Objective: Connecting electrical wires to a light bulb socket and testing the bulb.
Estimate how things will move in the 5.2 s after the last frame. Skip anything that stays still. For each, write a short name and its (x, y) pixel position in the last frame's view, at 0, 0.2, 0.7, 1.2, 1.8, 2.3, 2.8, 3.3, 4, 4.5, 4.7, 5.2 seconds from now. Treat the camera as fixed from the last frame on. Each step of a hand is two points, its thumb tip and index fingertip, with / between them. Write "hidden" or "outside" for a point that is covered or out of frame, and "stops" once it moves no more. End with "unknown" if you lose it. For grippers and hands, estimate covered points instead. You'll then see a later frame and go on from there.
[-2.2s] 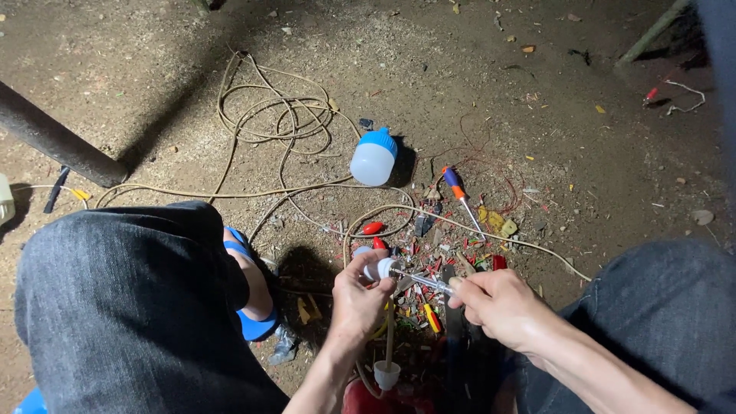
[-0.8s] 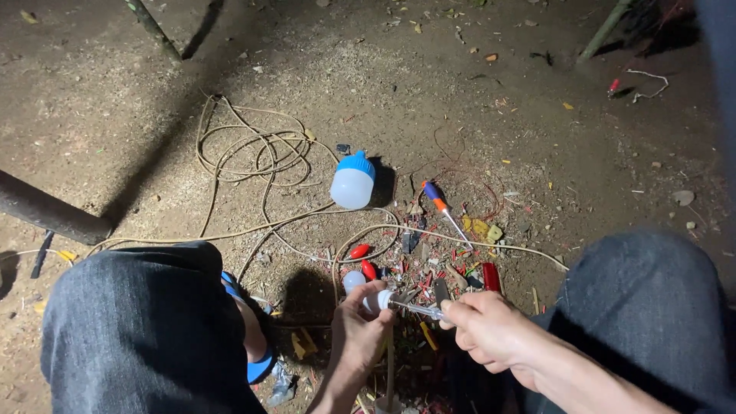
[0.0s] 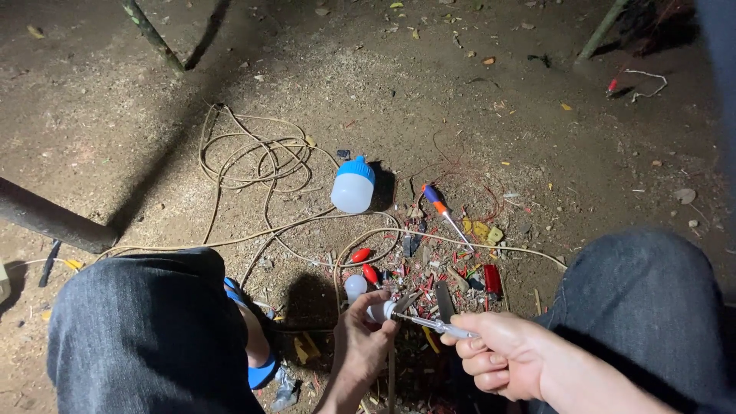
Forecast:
white bulb socket: (382, 312) (383, 314) (383, 322) (339, 313) (346, 323) (353, 321) (348, 275) (329, 256) (328, 267) (327, 267) (331, 277) (340, 290)
white socket cap: hidden hidden hidden hidden hidden hidden (376, 372) (394, 362) (415, 375) (426, 365) (430, 366) (442, 384)
clear tester screwdriver: (439, 327) (441, 329) (442, 335) (457, 298) (429, 331) (433, 301) stops
beige electrical cable: (391, 374) (392, 376) (390, 379) (365, 364) (374, 376) (375, 372) (368, 326) (364, 301) (363, 305) (363, 302) (365, 307) (377, 328)
left hand: (389, 327)/(389, 298) (391, 331)/(390, 300) (402, 335)/(390, 304) (354, 313)/(344, 296) (361, 326)/(346, 306) (366, 324)/(353, 305) (348, 282)/(341, 257) (312, 254)/(312, 238) (307, 258)/(324, 246) (307, 251)/(319, 240) (320, 261)/(325, 245) (349, 284)/(348, 276)
right hand: (458, 326)/(453, 338) (459, 330)/(455, 343) (459, 342)/(464, 349) (457, 308)/(451, 317) (442, 343)/(434, 351) (444, 316)/(450, 313) (375, 325)/(358, 316) (363, 305)/(345, 313) (368, 318)/(353, 325) (371, 310)/(361, 321) (376, 315)/(367, 326) (388, 335)/(380, 349)

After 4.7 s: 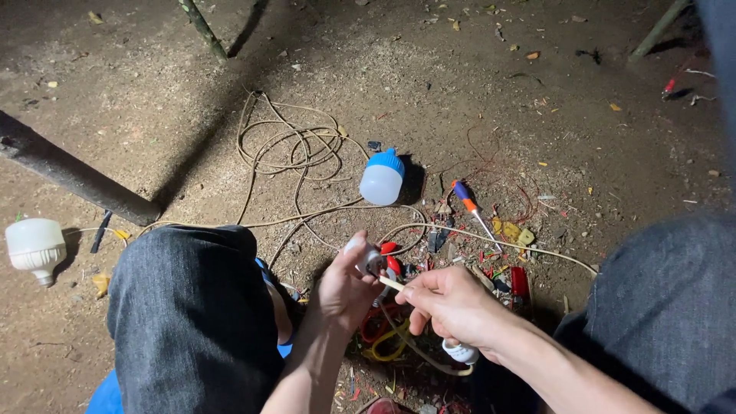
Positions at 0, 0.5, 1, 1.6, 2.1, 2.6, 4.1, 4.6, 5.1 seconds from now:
white bulb socket: (367, 259) (375, 273) (382, 275) (378, 202) (312, 235) (382, 273) (391, 282) (389, 283) (388, 305)
white socket cap: (461, 351) (472, 371) (470, 364) (435, 339) (408, 320) (408, 318) (409, 289) (409, 292) (403, 306)
beige electrical cable: (399, 287) (410, 311) (415, 303) (403, 299) (374, 294) (422, 362) (396, 355) (397, 350) (400, 355)
left hand: (357, 241)/(362, 228) (384, 267)/(383, 260) (386, 270)/(396, 271) (398, 211)/(361, 167) (333, 234)/(306, 221) (396, 278)/(385, 261) (396, 281)/(407, 276) (399, 276)/(399, 266) (394, 284)/(404, 306)
right hand: (410, 297)/(400, 307) (420, 319)/(411, 331) (422, 312)/(416, 325) (400, 329)/(405, 316) (404, 344)/(411, 344) (422, 340)/(410, 335) (410, 298)/(413, 294) (410, 311)/(406, 289) (412, 317)/(404, 310)

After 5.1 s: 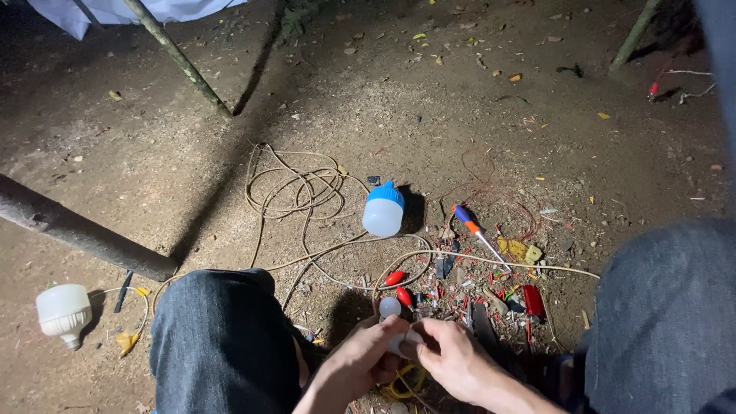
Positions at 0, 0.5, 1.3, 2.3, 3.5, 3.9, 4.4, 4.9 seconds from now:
white bulb socket: (397, 342) (398, 337) (401, 344) (406, 350) (416, 366) (421, 365) (424, 381) (424, 374)
left hand: (400, 319)/(412, 341) (395, 317)/(399, 338) (398, 316)/(414, 336) (399, 329)/(408, 359) (406, 338)/(409, 369) (411, 342)/(414, 371) (410, 352)/(408, 374) (414, 345)/(425, 372)
right hand: (423, 351)/(414, 344) (409, 340)/(418, 332) (412, 346)/(425, 358) (417, 363)/(425, 360) (442, 381)/(433, 367) (445, 387)/(440, 381) unknown

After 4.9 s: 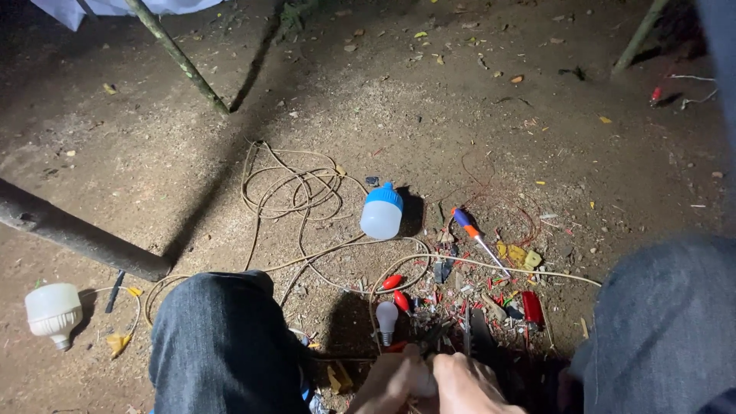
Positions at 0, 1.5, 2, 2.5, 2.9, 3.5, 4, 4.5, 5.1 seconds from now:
white bulb socket: (422, 380) hidden hidden (424, 361) (448, 242) (409, 250) (457, 250) (444, 283) (437, 296)
white socket cap: hidden hidden hidden hidden (445, 264) (411, 275) (461, 273) (450, 305) (443, 318)
beige electrical cable: hidden hidden hidden (420, 409) (446, 326) (422, 344) (468, 345) (462, 364) (457, 365)
small white light bulb: (386, 317) (386, 317) (386, 317) (386, 317) (386, 317) (386, 317) (386, 317) (386, 317) (385, 300)

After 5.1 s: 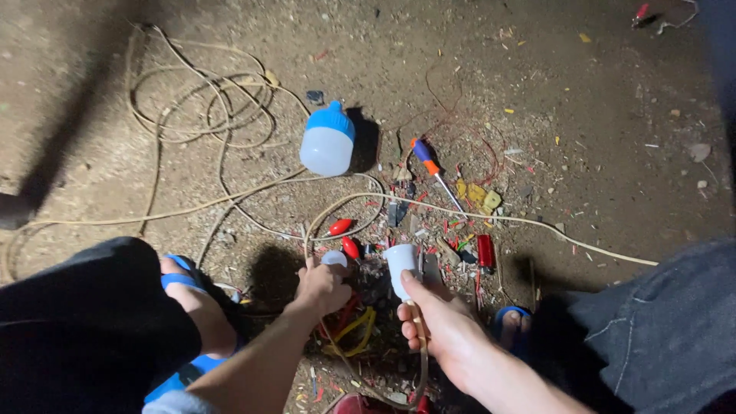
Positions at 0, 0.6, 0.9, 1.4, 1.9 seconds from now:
white bulb socket: (401, 268) (388, 271) (375, 263) (394, 257) (393, 269)
white socket cap: (408, 294) (395, 296) (383, 291) (402, 283) (407, 297)
beige electrical cable: (423, 351) (416, 347) (405, 349) (430, 345) (449, 372)
small white light bulb: (335, 262) (334, 254) (334, 230) (359, 205) (342, 222)
left hand: (338, 291)/(348, 280) (345, 278)/(351, 270) (348, 251)/(351, 246) (362, 199)/(354, 154) (358, 223)/(321, 192)
right hand: (408, 279)/(398, 291) (394, 284)/(385, 299) (380, 279)/(373, 290) (405, 278)/(390, 284) (417, 308)/(405, 290)

